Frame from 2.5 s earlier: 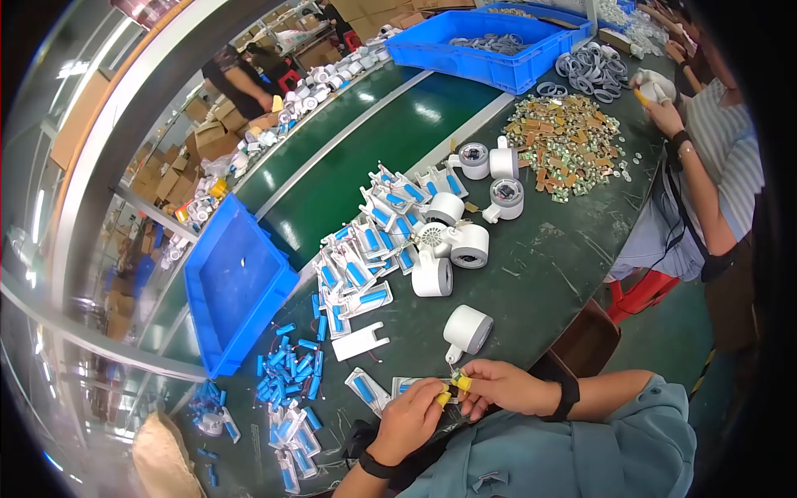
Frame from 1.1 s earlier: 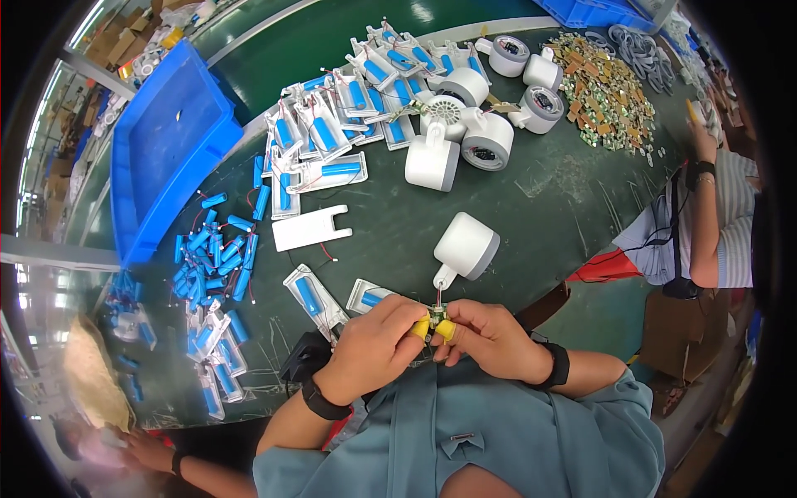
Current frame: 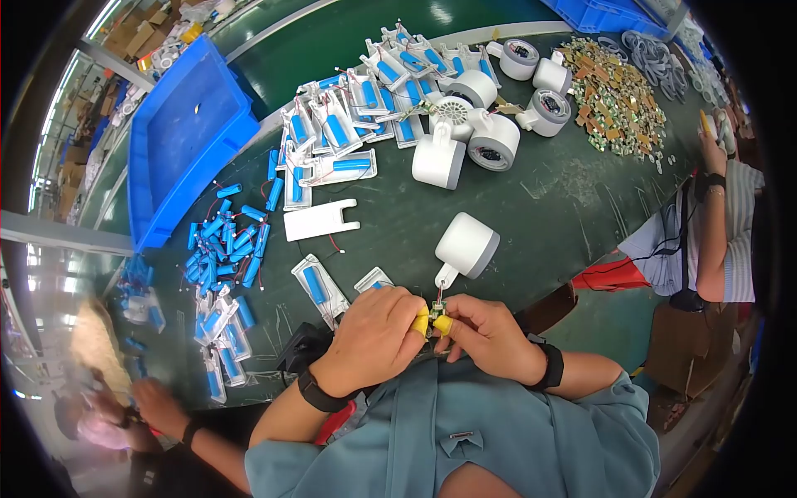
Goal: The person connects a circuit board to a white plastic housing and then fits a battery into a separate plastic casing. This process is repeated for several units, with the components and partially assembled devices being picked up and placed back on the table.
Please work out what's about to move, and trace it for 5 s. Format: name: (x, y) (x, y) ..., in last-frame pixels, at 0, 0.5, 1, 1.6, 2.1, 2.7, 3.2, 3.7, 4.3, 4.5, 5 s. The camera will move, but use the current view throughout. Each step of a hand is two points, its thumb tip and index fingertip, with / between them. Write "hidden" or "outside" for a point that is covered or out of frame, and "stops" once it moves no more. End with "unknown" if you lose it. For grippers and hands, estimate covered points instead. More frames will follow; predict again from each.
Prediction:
white fan head with wired circuit board: (467, 247) (468, 247) (466, 247) (465, 251) (466, 251) (468, 251) (362, 329) (145, 327) (138, 344) stops
white casing with blue battery: (374, 284) (374, 284) (374, 284) (374, 284) (374, 284) (374, 284) (371, 327) (246, 335) (160, 331) stops
white fan head with wired circuit board: (438, 161) (438, 161) (438, 161) (438, 161) (438, 161) (438, 161) (438, 161) (438, 161) (438, 161) (438, 161) (372, 256)
white casing with blue battery: (318, 286) (318, 286) (318, 286) (318, 286) (318, 286) (318, 286) (318, 286) (318, 286) (327, 307) (340, 318) (351, 315)
left hand: (413, 330)/(419, 308) (413, 327)/(417, 307) (416, 329)/(422, 309) (398, 330)/(410, 315) (389, 328)/(401, 319) (384, 325)/(393, 315) (343, 299)/(362, 284) (128, 328)/(133, 322) (333, 339)/(349, 323) (345, 344)/(350, 327) (356, 338)/(360, 324)
right hand: (444, 324)/(434, 323) (446, 321)/(434, 318) (446, 321)/(436, 325) (433, 330)/(424, 335) (425, 324)/(410, 332) (421, 321)/(404, 328) (454, 331)/(440, 330) (445, 323)/(434, 322) (476, 261)/(463, 245) (466, 138)/(437, 117) (432, 280)/(423, 254)

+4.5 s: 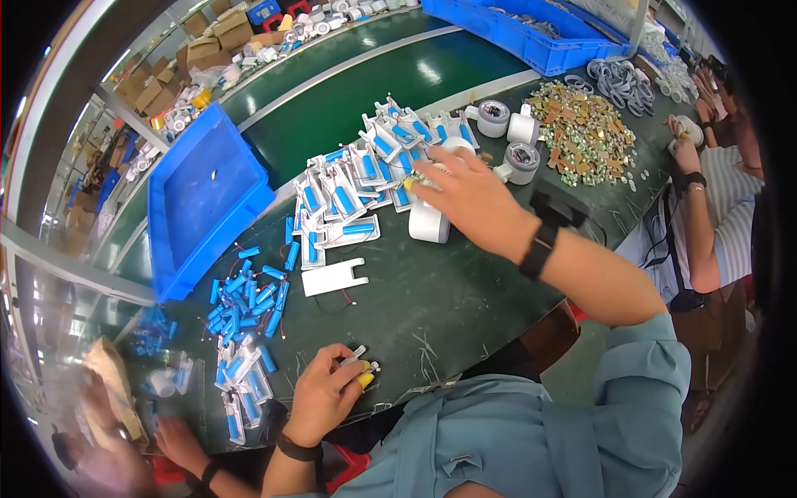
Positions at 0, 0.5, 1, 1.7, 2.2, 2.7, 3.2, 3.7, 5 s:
white fan head with wired circuit board: (428, 222) (379, 305) (383, 305) (372, 302) (391, 320) (395, 328) (395, 329) stops
white casing with blue battery: (354, 360) (363, 357) (374, 352) (394, 355) (402, 372) (412, 401) stops
left hand: (359, 384)/(363, 368) (369, 379)/(372, 366) (383, 379)/(392, 360) (393, 375)/(396, 356) (397, 383)/(402, 367) (404, 405)/(405, 391) (405, 403)/(406, 392) (405, 401)/(406, 393) (390, 408)/(401, 396)
right hand: (449, 198)/(424, 183) (432, 321)/(422, 300) (453, 331)/(442, 311) (434, 335)/(425, 332) (438, 380)/(431, 383) (433, 395)/(425, 396) (435, 395)/(426, 396) (436, 391)/(427, 390) (426, 401)/(410, 409)

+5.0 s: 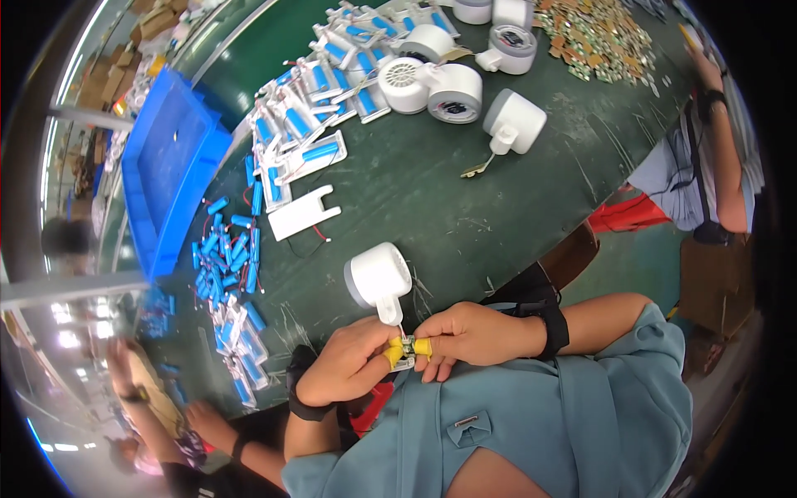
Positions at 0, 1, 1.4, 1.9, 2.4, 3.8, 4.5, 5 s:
white fan head with wired circuit board: (377, 275) (400, 265) (426, 259) (347, 315) (166, 343) stops
white casing with blue battery: (402, 361) (445, 337) (453, 337) (297, 368) (195, 337) (183, 313) stops
white casing with blue battery: (303, 213) (303, 213) (303, 213) (303, 213) (303, 213) (337, 272) (378, 341) (380, 362)
left hand: (387, 357)/(398, 342) (426, 346)/(427, 333) (438, 344)/(438, 322) (274, 345)/(271, 323) (177, 342)/(176, 338) (334, 273)/(324, 245) (354, 330)/(350, 315) (367, 347)/(364, 332)
right hand: (427, 347)/(411, 356) (440, 285)/(404, 243) (470, 279)/(444, 229) (485, 272)/(445, 245) (478, 274)/(441, 247) (520, 232)/(529, 195) (539, 193)/(533, 177) (557, 165)/(540, 162)

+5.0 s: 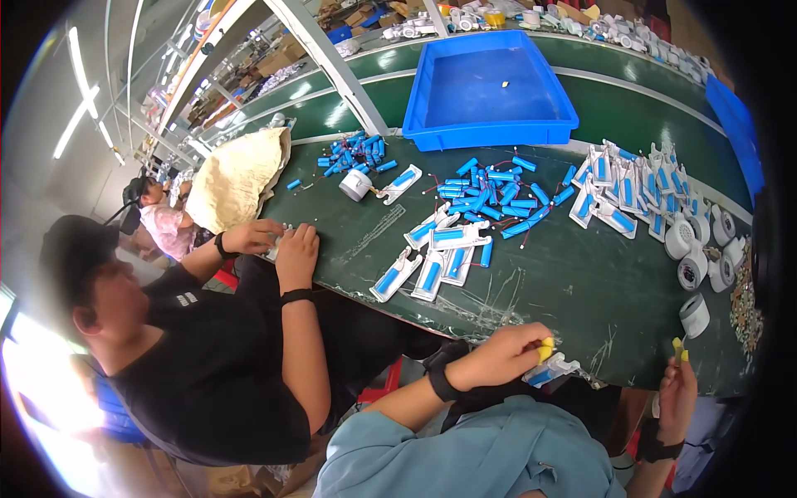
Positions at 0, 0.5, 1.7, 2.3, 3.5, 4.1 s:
white fan head with wired circuit board: (694, 315) (698, 307) (647, 274) (632, 259) stops
white casing with blue battery: (548, 370) (550, 266) (586, 289) (590, 288) (598, 299) hidden
left hand: (540, 354)/(548, 343) (540, 283)/(546, 274) (638, 381)/(644, 371) (562, 301)/(575, 284) (581, 288)/(588, 277) (590, 319)/(610, 308)
right hand: (687, 360)/(681, 350) (701, 309)/(696, 299) (613, 301)/(599, 298) (643, 303)/(638, 290) (616, 313)/(606, 310) (608, 318)/(599, 316)

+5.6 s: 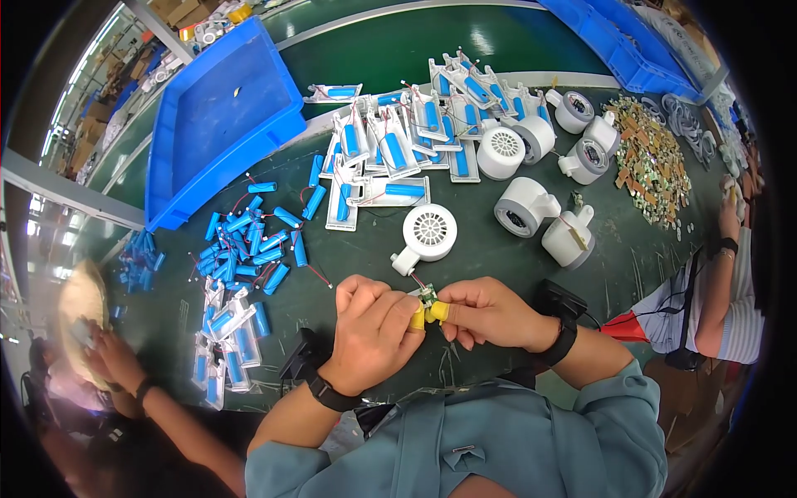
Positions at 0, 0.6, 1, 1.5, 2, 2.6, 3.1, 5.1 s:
white fan head with wired circuit board: (428, 232) (428, 234) (427, 235) (426, 237) (426, 238) (426, 240) (426, 242) (424, 275)
white casing with blue battery: (415, 296) (416, 299) (419, 301) (421, 303) (422, 304) (422, 305) (427, 303) (376, 339)
left hand: (411, 320)/(415, 306) (416, 322)/(418, 307) (410, 324)/(416, 312) (413, 325)/(418, 312) (413, 328)/(417, 315) (415, 332)/(417, 319) (419, 328)/(422, 315) (347, 307)/(363, 295)
right hand: (440, 313)/(432, 322) (441, 313)/(435, 328) (443, 315)/(436, 332) (447, 319)/(441, 337) (447, 319)/(443, 339) (447, 323)/(449, 344) (447, 325)/(452, 344) (466, 271)/(454, 256)

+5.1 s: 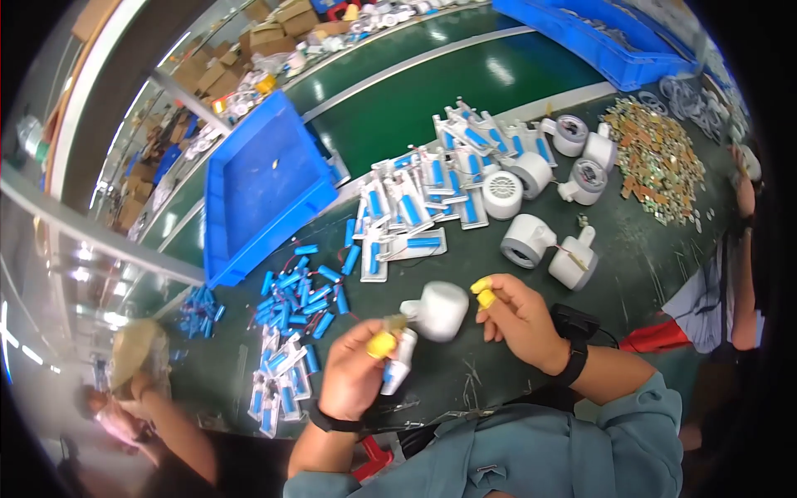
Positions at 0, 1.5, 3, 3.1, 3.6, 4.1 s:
white casing with blue battery: (337, 168) hidden (381, 325) (385, 324) (403, 339) (388, 335)
left hand: (377, 340)/(391, 330) (343, 152)/(332, 147) (380, 357)/(383, 338) (383, 357)/(386, 339) (404, 359)/(406, 343) (371, 360)/(372, 343)
right hand: (480, 303)/(470, 291) (456, 345)/(452, 339) (517, 302)/(514, 281) (495, 329)/(490, 313) (466, 324)/(463, 336) (532, 274)/(538, 248)

